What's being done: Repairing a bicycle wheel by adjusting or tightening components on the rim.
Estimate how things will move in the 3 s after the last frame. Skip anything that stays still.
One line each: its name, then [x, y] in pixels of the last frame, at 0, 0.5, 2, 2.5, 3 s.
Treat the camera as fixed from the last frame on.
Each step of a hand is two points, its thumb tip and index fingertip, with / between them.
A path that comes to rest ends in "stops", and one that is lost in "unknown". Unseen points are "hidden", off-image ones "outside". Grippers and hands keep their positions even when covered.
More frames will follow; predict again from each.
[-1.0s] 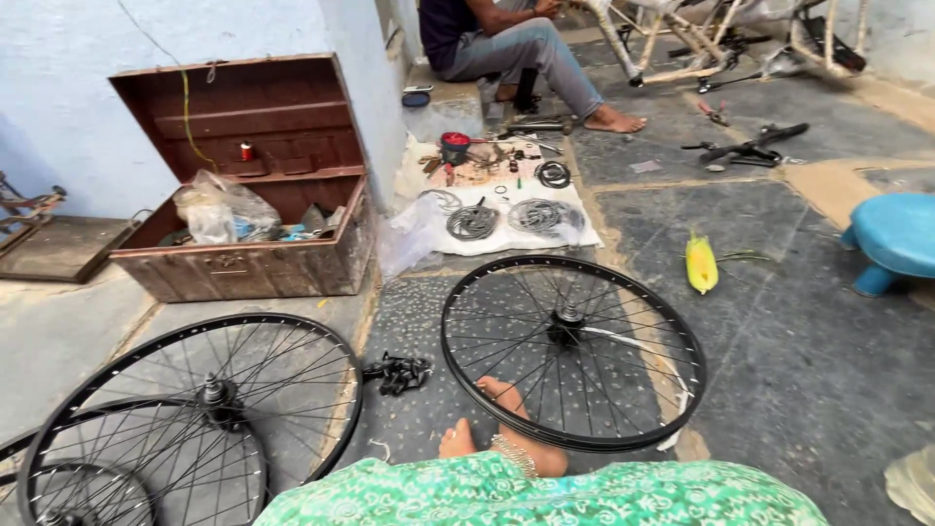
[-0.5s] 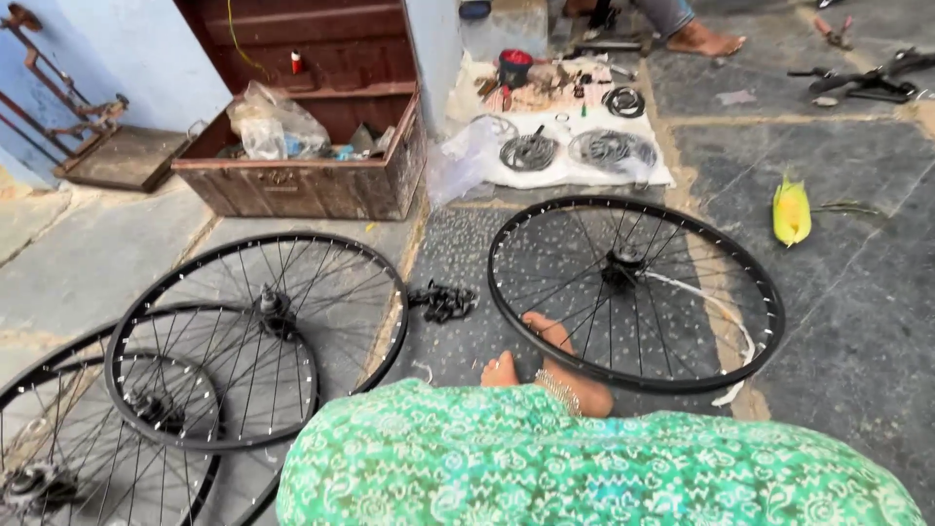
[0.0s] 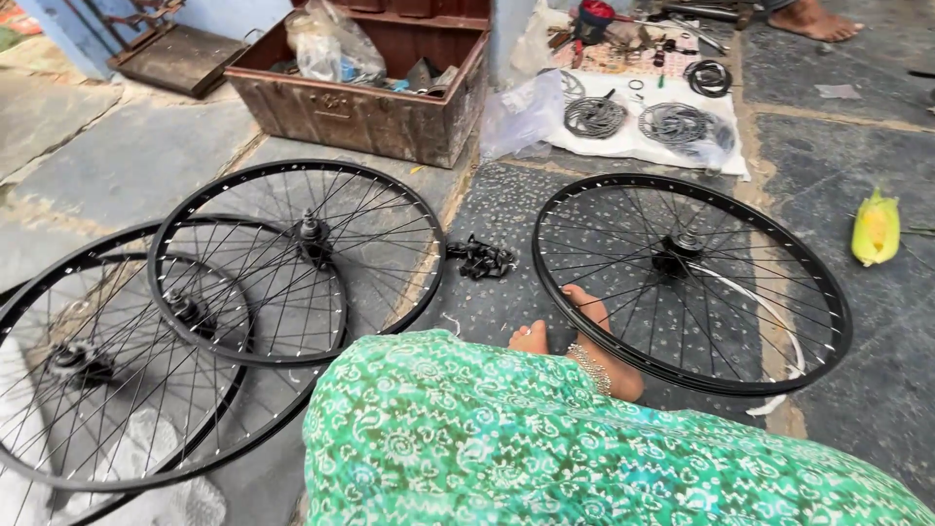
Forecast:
right hand: [578, 286]/[570, 289] [550, 306]/[544, 303] unknown

